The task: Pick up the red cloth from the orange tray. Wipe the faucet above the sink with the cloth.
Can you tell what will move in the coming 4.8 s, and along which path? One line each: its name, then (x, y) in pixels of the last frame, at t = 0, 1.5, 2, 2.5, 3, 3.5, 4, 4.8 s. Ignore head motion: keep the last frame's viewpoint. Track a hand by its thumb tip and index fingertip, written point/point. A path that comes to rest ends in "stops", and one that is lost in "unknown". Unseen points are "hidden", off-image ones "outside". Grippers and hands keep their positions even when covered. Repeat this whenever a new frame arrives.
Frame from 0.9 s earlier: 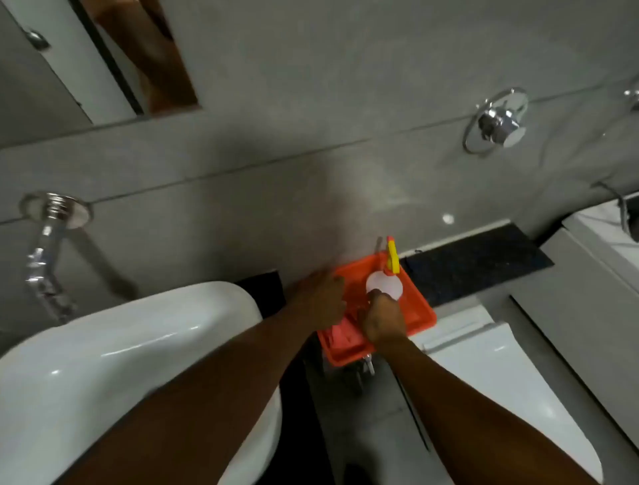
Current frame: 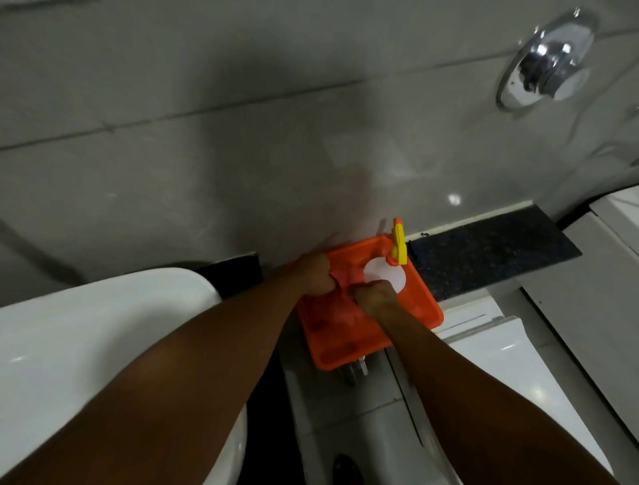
red cloth: (342, 298) outside outside outside outside outside outside outside
left hand: (336, 279)/(323, 284) outside outside outside outside outside outside outside
right hand: (349, 289)/(356, 291) outside outside outside outside outside outside outside

